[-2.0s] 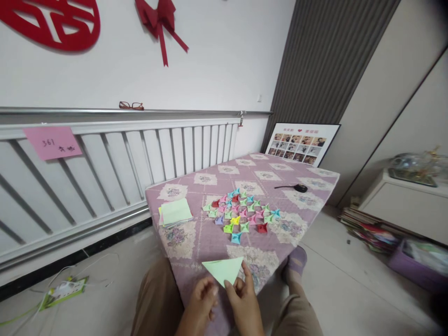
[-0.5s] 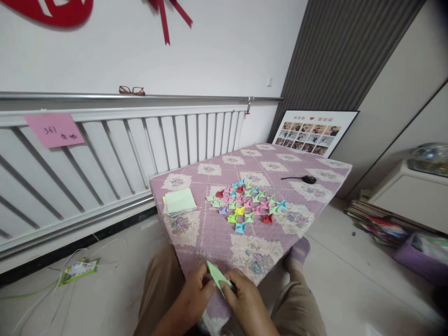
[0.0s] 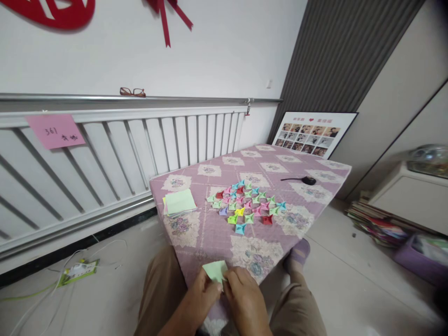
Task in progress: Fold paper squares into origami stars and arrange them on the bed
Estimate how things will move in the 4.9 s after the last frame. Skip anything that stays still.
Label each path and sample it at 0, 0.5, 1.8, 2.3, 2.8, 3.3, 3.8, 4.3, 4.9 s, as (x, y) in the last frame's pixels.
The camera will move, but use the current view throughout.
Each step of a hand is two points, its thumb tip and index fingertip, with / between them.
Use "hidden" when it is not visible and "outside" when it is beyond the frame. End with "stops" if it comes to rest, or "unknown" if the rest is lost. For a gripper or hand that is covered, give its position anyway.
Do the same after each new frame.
light green origami paper: (216, 272) (220, 281) (217, 287) stops
left hand: (220, 286)/(221, 270) (212, 278)/(216, 274) (212, 285)/(217, 278) (217, 323)/(222, 296) outside/(220, 297) (212, 321)/(219, 294) (209, 303)/(215, 292) (207, 291)/(213, 290) (206, 283)/(211, 288)
right hand: (226, 277)/(224, 282) (229, 280)/(225, 277) (231, 288)/(221, 284) (231, 290)/(220, 283) (223, 282)/(212, 268) (225, 301)/(216, 290) (222, 298)/(217, 293) (219, 296)/(218, 294) (223, 286)/(220, 292)

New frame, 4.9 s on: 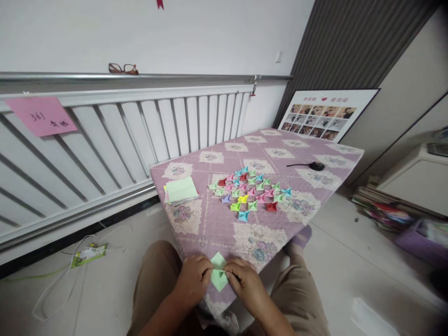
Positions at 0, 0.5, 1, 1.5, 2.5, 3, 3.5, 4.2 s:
left hand: (209, 269)/(215, 274) (210, 269)/(213, 272) (208, 266)/(208, 271) (207, 264)/(208, 266) (216, 290)/(221, 274) (217, 284)/(220, 272) (212, 274)/(217, 277) (212, 262)/(212, 261)
right hand: (227, 272)/(224, 278) (225, 269)/(226, 274) (225, 263)/(229, 270) (226, 261)/(228, 265) (224, 298)/(218, 279) (225, 282)/(218, 271) (224, 274)/(221, 281) (228, 261)/(225, 257)

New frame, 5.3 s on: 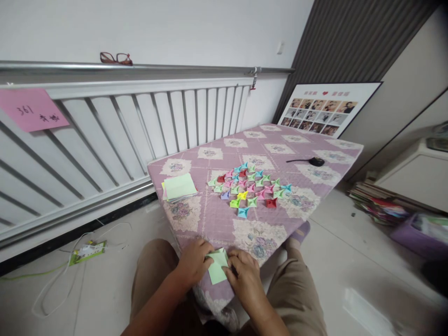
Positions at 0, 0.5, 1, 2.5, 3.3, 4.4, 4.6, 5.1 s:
left hand: (209, 258)/(213, 255) (209, 257)/(211, 261) (209, 265)/(210, 266) (208, 287)/(219, 275) (207, 284)/(219, 273) (202, 289)/(218, 281) (199, 291)/(217, 282) (198, 291)/(212, 280)
right hand: (227, 268)/(228, 268) (229, 268)/(228, 270) (230, 271)/(226, 275) (231, 269)/(229, 270) (229, 277)/(224, 276) (221, 269)/(220, 268) (221, 268)/(220, 270) (223, 262)/(222, 266)

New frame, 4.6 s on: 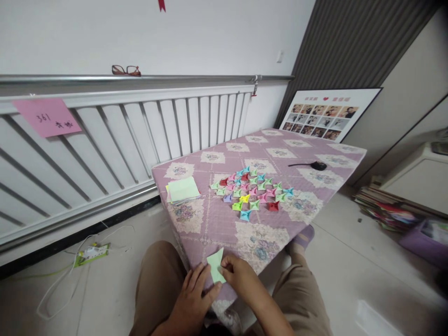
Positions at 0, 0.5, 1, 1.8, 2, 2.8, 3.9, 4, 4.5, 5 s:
light green origami paper: (216, 266) (216, 260) (217, 266) (218, 278) (217, 278) (220, 281) (218, 277) (219, 273) (221, 257) (226, 256)
left hand: (203, 293)/(220, 284) (201, 291)/(215, 281) (207, 268)/(213, 269) (209, 282)/(208, 287) (208, 279)/(206, 284) (215, 288)/(218, 282) (214, 275)/(219, 277) (212, 274)/(219, 268) (223, 260)/(217, 253) (222, 261)/(222, 265)
right hand: (223, 269)/(223, 271) (226, 263)/(225, 267) (223, 270)/(219, 269) (220, 288)/(222, 290) (220, 279)/(223, 287) (222, 292)/(219, 282) (224, 274)/(222, 277) (226, 272)/(224, 276) (228, 260)/(228, 268) (233, 260)/(232, 267)

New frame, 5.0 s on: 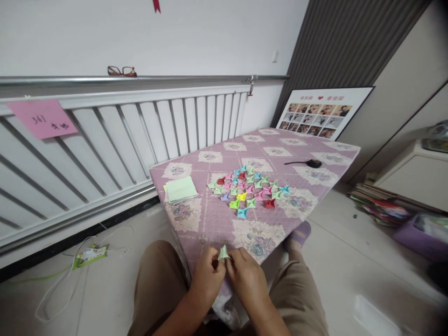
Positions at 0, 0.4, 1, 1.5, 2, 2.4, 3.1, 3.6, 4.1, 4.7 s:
light green origami paper: (223, 253) (224, 251) (226, 255) (226, 256) (220, 265) stops
left hand: (220, 258)/(219, 262) (218, 257)/(220, 254) (216, 257)/(221, 253) (217, 259)/(220, 257) (208, 265)/(214, 262) (212, 264)/(214, 266) (217, 290)/(222, 274) (215, 294)/(222, 275) (202, 286)/(217, 266) (210, 271)/(216, 269)
right hand: (230, 256)/(229, 263) (231, 255)/(230, 260) (233, 258)/(231, 262) (231, 259)/(227, 258) (230, 267)/(224, 264) (226, 270)/(221, 265) (220, 287)/(217, 262) (227, 262)/(224, 250) (224, 274)/(218, 267) (224, 270)/(220, 268)

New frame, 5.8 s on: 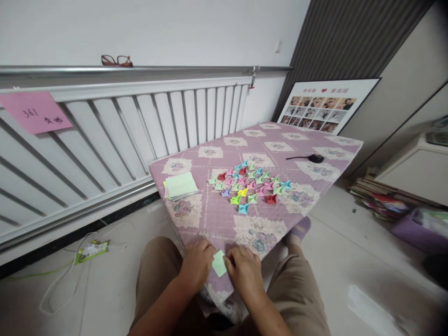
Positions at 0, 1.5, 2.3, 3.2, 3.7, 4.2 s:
left hand: (214, 256)/(215, 256) (218, 271)/(220, 261) (216, 264)/(221, 259) (216, 261)/(216, 265) (216, 256)/(216, 259) (216, 261)/(217, 261)
right hand: (228, 256)/(230, 260) (223, 282)/(218, 259) (223, 268)/(219, 257) (226, 264)/(224, 268) (228, 258)/(226, 260) (228, 260)/(228, 264)

